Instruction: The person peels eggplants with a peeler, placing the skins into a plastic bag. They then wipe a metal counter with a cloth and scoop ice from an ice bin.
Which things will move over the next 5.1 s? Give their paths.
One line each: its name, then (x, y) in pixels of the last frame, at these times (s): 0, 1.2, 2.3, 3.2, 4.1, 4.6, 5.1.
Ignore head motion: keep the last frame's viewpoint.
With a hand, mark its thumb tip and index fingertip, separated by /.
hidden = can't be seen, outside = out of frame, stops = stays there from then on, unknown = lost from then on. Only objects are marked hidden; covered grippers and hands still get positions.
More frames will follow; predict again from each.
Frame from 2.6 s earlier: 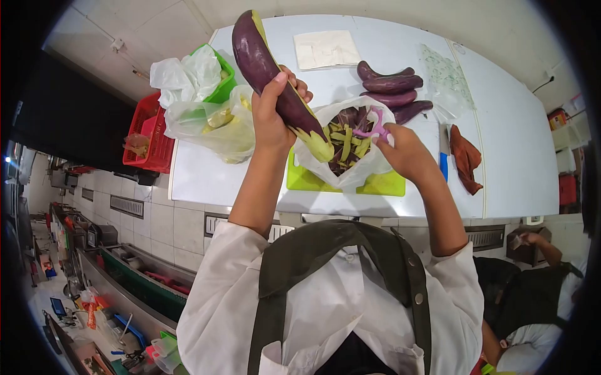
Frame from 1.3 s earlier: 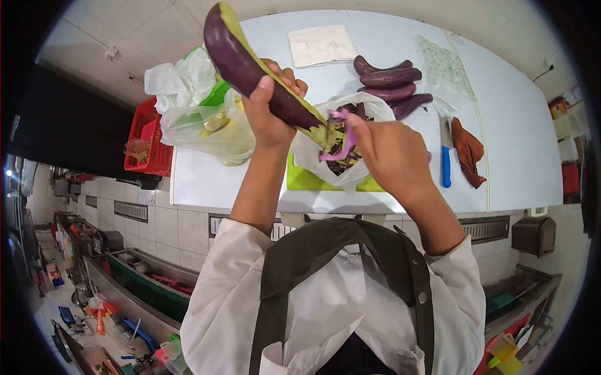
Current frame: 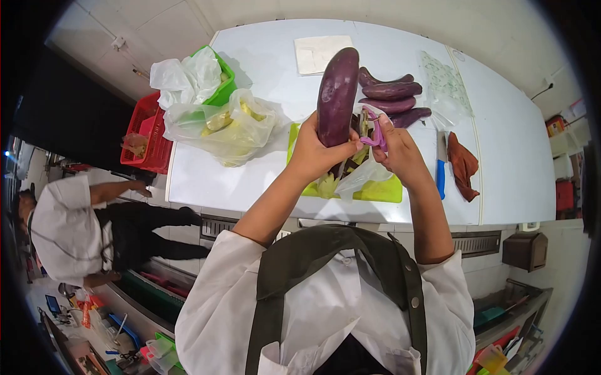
partly peeled purple eggplant: (334, 117) (316, 119) (280, 102) (314, 115) (310, 124) (316, 141) (315, 144)
purple vegetable peeler: (377, 134) (378, 140) (347, 153) (369, 130) (367, 152) (366, 159) (364, 160)
left hand: (358, 145)/(346, 119) (327, 115)/(329, 114) (265, 82)/(284, 87) (339, 132)/(328, 121) (329, 141)/(339, 121) (310, 163)/(347, 137) (303, 161)/(340, 144)
right hand: (381, 116)/(377, 152) (377, 126)/(383, 149) (339, 143)/(355, 164) (376, 142)/(380, 130) (372, 161)/(364, 159) (373, 163)/(357, 168) (371, 162)/(356, 168)

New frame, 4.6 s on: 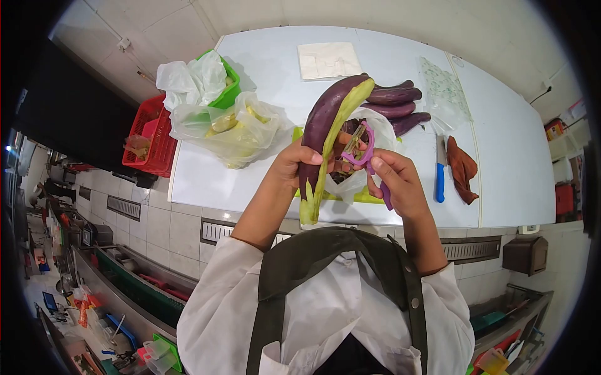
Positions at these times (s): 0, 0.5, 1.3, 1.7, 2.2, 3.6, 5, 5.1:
partly peeled purple eggplant: (320, 139) (319, 141) (295, 141) (391, 165) (402, 155) hidden hidden hidden
purple vegetable peeler: (367, 157) (365, 158) (418, 136) (416, 168) (425, 181) stops
white plastic bag of peels: (359, 155) (359, 155) (359, 155) (359, 155) (359, 155) (332, 149) hidden hidden
left hand: (315, 159)/(349, 136) (308, 158)/(343, 142) (288, 131)/(314, 118) (394, 184)/(392, 155) (393, 172)/(395, 150) (329, 191)/(332, 166) (208, 259)/(209, 251) (180, 272)/(191, 272)
right hand: (374, 160)/(359, 165) (372, 159)/(358, 166) (408, 147)/(412, 137) (413, 172)/(420, 162) (434, 178)/(438, 169) (368, 145)/(367, 138) (135, 204)/(136, 202) (111, 201)/(111, 200)

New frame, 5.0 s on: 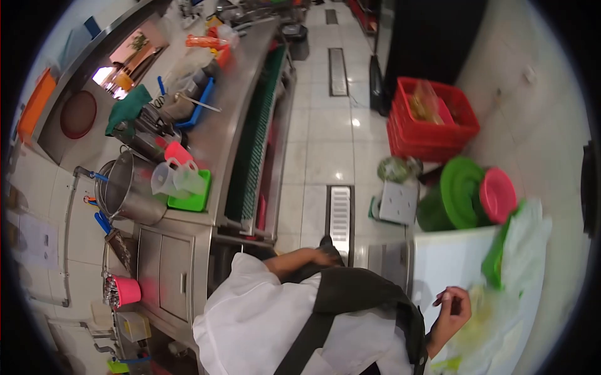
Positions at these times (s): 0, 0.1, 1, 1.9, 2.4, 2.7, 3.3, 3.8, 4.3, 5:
green cloth: (129, 108) (129, 108) (129, 108) (97, 90) (227, 41) (234, 56) (218, 126) (241, 62) (222, 92) (239, 42)
long metal ladle: (195, 101) (195, 101) (195, 101) (195, 101) (195, 101) (195, 101) (182, 92) (188, 102) (194, 108) (194, 111)
left hand: (336, 271)/(343, 261) (312, 231)/(311, 238) (210, 80)/(203, 79) (99, 67)/(92, 75) (231, 37)/(229, 36) (209, 103)/(204, 109) (192, 96)/(190, 100) (202, 107)/(202, 110) (216, 105)/(212, 108) (220, 103)/(207, 108)
right hand: (449, 292)/(449, 289) (451, 221)/(451, 217) (345, 59)/(347, 63) (265, 50)/(266, 51) (230, 45)/(230, 50) (237, 59)/(228, 55) (203, 132)/(197, 140) (250, 66)/(244, 70) (227, 100)/(216, 105) (239, 50)/(235, 46)

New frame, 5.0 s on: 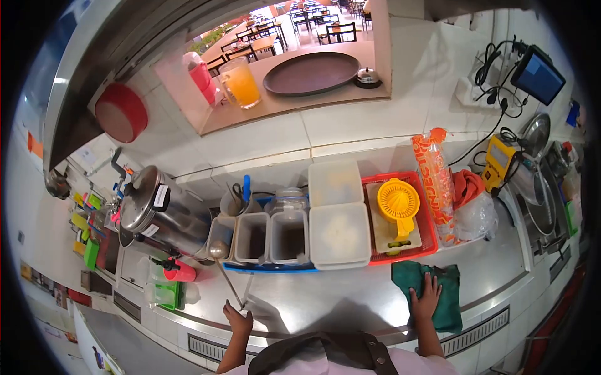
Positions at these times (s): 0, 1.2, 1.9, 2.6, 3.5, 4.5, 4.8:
green cloth: (427, 293) (341, 290) (138, 219) (140, 180) (131, 202) stops
long metal ladle: (227, 277) (242, 280) stops
left hand: (248, 313)/(226, 301) (320, 337)/(312, 311) (92, 225)/(90, 216) (128, 188)/(122, 172) unknown
right hand: (411, 293)/(426, 275) (353, 301)/(339, 308) (133, 208)/(132, 202) (222, 248)/(220, 225) (510, 250)/(505, 241) (503, 238)/(499, 232) (503, 238)/(500, 230)

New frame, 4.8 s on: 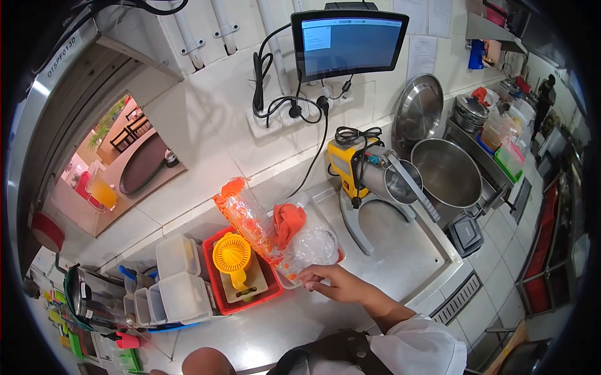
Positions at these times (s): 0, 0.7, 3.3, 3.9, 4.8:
left hand: (204, 373)/outside outside unknown
right hand: (310, 285)/(300, 278) (310, 324)/(300, 319) unknown

